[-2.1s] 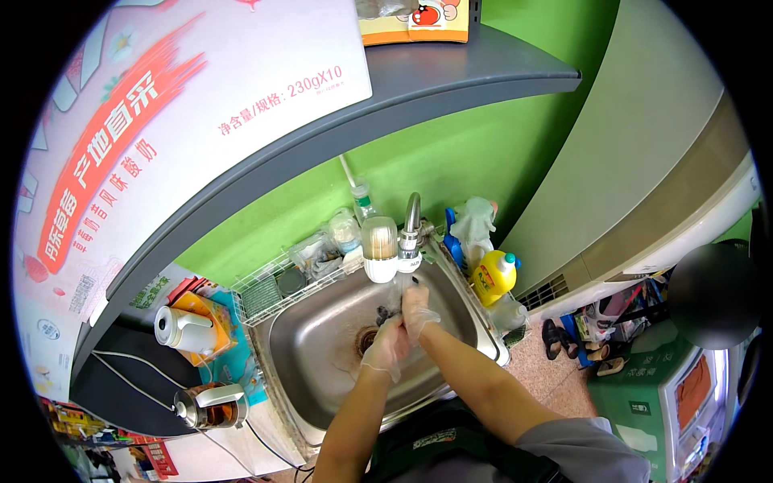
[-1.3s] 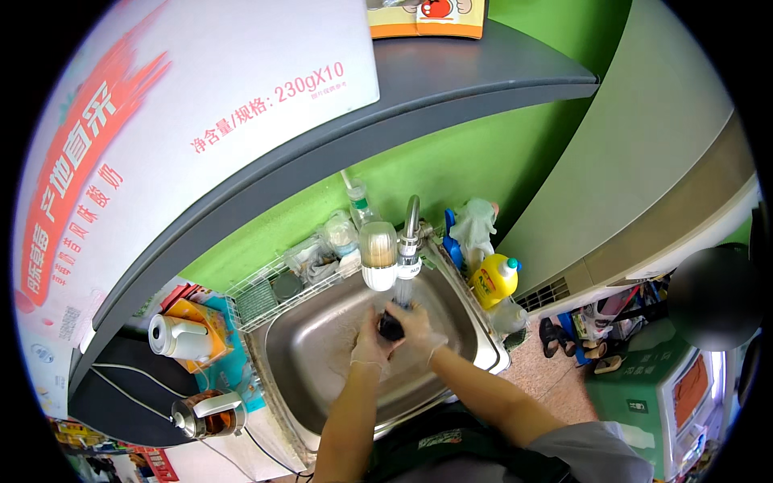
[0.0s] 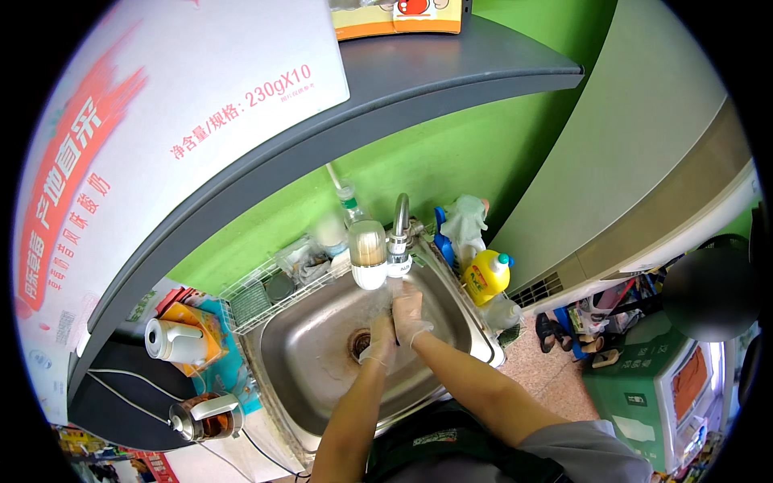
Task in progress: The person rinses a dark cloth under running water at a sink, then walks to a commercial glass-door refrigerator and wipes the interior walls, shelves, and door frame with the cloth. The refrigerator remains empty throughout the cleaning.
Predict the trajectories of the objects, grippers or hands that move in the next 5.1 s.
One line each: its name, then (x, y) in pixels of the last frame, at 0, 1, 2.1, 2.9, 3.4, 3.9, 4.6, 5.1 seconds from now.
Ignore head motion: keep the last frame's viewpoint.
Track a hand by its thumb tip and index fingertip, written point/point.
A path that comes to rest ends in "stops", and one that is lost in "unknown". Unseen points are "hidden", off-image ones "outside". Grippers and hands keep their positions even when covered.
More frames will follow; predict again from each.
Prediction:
dark blue cloth: (394, 324) (394, 315) (404, 313) (383, 312) (376, 316) (370, 315) (387, 313) (390, 313)
left hand: (385, 304)/(396, 306) (381, 303)/(377, 296) (389, 288)/(392, 287) (364, 285)/(367, 278) (370, 288)/(370, 283) (352, 291)/(354, 291) (388, 289)/(385, 282) (377, 293)/(375, 288)
right hand: (392, 282)/(387, 285) (396, 298)/(395, 294) (391, 278)/(391, 281) (390, 302)/(387, 297) (392, 308)/(393, 303) (397, 310)/(401, 308) (386, 304)/(381, 283) (378, 309)/(378, 296)

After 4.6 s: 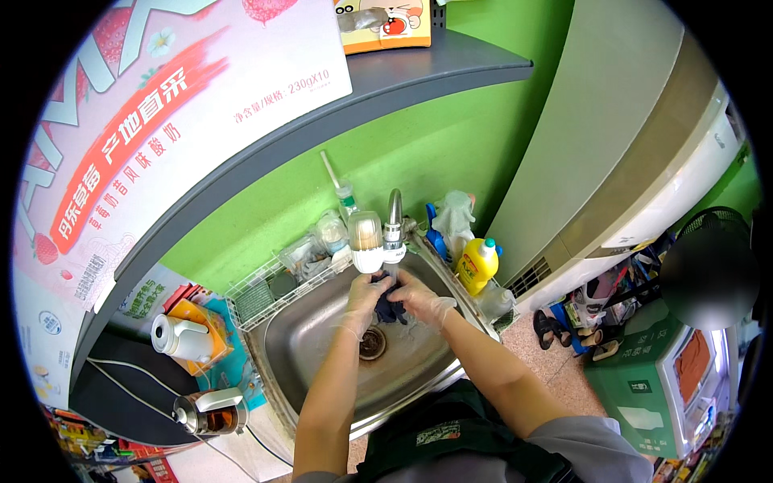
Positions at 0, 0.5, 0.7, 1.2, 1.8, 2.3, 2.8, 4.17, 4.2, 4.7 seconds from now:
dark blue cloth: (388, 301) (391, 303) (392, 303) (391, 291) (397, 304) (394, 313) stops
left hand: (389, 278)/(386, 272) (379, 283)/(376, 279) (367, 285)/(363, 280) (380, 280)/(402, 281) (383, 300)/(392, 296) (383, 322)/(384, 315) (394, 320)/(394, 301) (389, 303)/(398, 302) (389, 304)/(398, 303) (389, 315)/(408, 316)
right hand: (387, 291)/(382, 274) (379, 299)/(379, 288) (384, 293)/(389, 281) (389, 294)/(387, 286) (400, 288)/(392, 295) (390, 283)/(386, 287) (390, 291)/(385, 296) (406, 238)/(405, 222) (405, 237)/(403, 221) (400, 280)/(383, 288)

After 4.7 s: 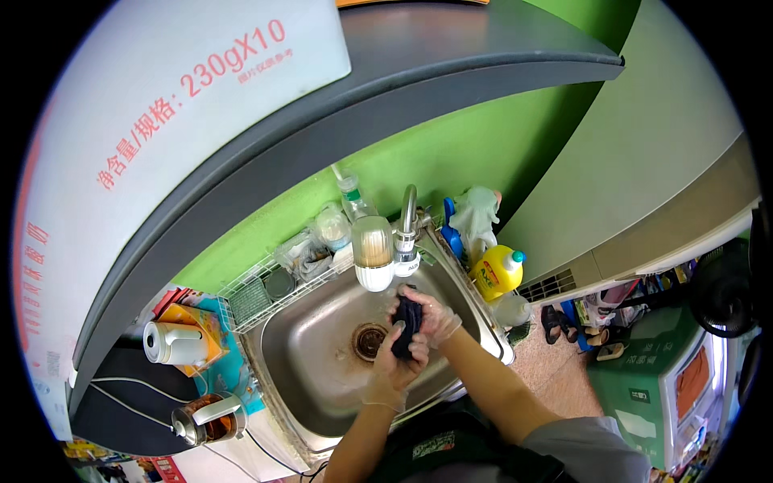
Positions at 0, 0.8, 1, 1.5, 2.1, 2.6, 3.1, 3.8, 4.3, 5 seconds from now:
dark blue cloth: (406, 326) (406, 337) (410, 343) (409, 350) (409, 373) (415, 358) (402, 358) (396, 353) (415, 355) (457, 379)
left hand: (397, 327)/(417, 328) (402, 333)/(420, 339) (413, 340)/(423, 348) (425, 347)/(412, 345) (396, 388)/(402, 405) (431, 368)/(426, 372) (418, 353)/(416, 357) (406, 373)/(401, 369) (337, 346)/(368, 337) (416, 359)/(452, 361)
right hand: (411, 286)/(391, 292) (402, 310)/(386, 300) (391, 306)/(379, 304) (398, 315)/(403, 318) (431, 357)/(402, 348) (374, 324)/(363, 317) (392, 328)/(391, 328) (384, 343)/(386, 343) (401, 341)/(405, 329) (409, 408)/(429, 383)

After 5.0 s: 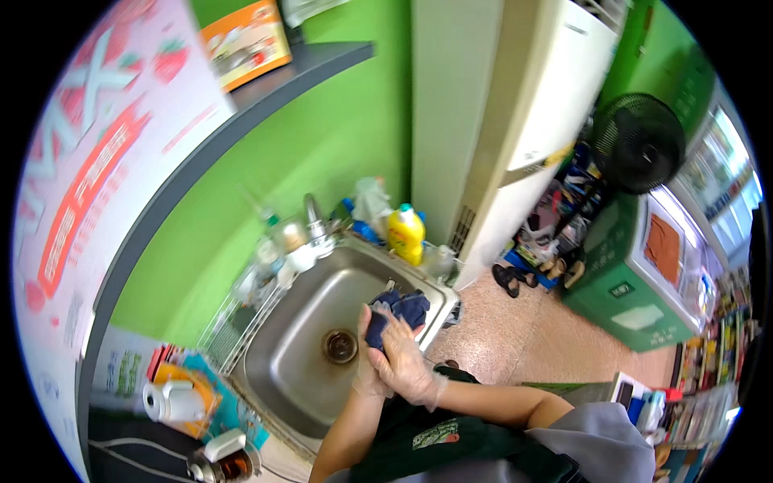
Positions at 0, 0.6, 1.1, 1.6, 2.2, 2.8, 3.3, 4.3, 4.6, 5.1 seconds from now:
dark blue cloth: (397, 314) (586, 291) (651, 290) (695, 306) (720, 303) (738, 267) (751, 254) (740, 177) (733, 160) (738, 174)
left hand: (358, 312)/(388, 304) (608, 297)/(601, 284) (668, 298)/(672, 277) (686, 290)/(686, 301) (721, 299)/(716, 304) (737, 236)/(737, 241) (743, 233)/(741, 225) (738, 199)/(740, 187) stops
right hand: (369, 352)/(376, 325) (571, 266)/(556, 270) (659, 287)/(648, 274) (704, 312)/(699, 305) (715, 301)/(721, 298) (740, 288)/(742, 287) unknown

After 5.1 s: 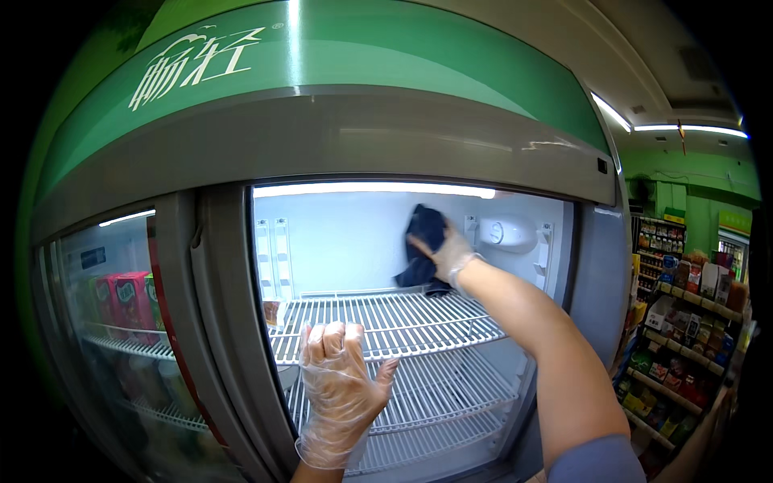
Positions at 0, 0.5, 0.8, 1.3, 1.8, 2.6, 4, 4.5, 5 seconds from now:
dark blue cloth: (423, 248) (330, 269) (432, 259) (323, 275) (401, 267) (370, 253) (405, 289) (460, 372) (393, 313)
left hand: (392, 365)/(357, 330) (400, 362)/(361, 330) (404, 361)/(365, 329) (407, 361)/(366, 328) (404, 359)/(364, 327) (394, 363)/(359, 331) (399, 354)/(364, 323) (381, 344)/(351, 314) (380, 350)/(348, 323)
right hand: (431, 271)/(417, 244) (353, 278)/(330, 283) (446, 264)/(427, 264) (347, 276)/(323, 277) (427, 277)/(421, 276) (389, 263)/(365, 251) (421, 272)/(406, 272) (479, 365)/(466, 349) (377, 332)/(380, 311)

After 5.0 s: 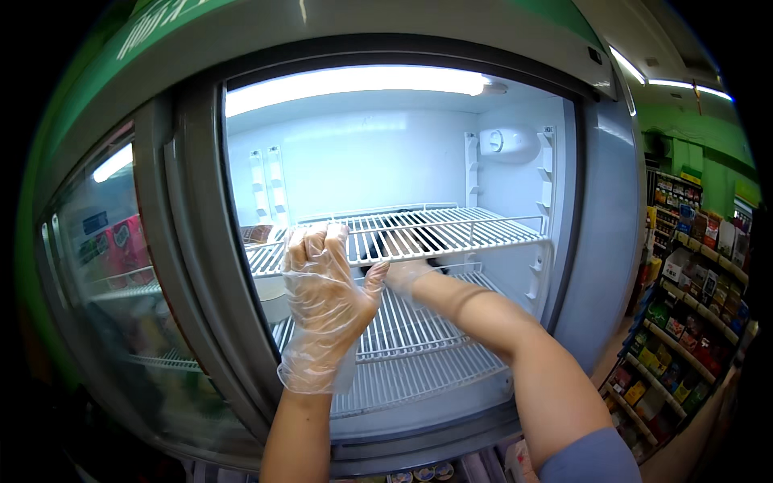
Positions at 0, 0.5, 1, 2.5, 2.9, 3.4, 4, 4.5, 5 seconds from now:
dark blue cloth: (402, 239) (348, 235) (433, 247) (498, 285) (463, 205) (448, 216) (471, 224) (442, 226) (404, 233)
left hand: (377, 262)/(340, 230) (382, 259)/(346, 228) (382, 263)/(344, 227) (379, 264)/(339, 231) (391, 269)/(349, 233) (396, 271)/(355, 234) (400, 270)/(359, 232) (403, 264)/(356, 234) (395, 265)/(355, 233)
right hand: (386, 259)/(389, 238) (359, 262)/(355, 241) (441, 254)/(444, 238) (520, 273)/(512, 256) (473, 191)/(470, 178) (434, 221)/(433, 212) (436, 218)/(452, 217) (400, 192)/(401, 231) (348, 209)/(362, 222)

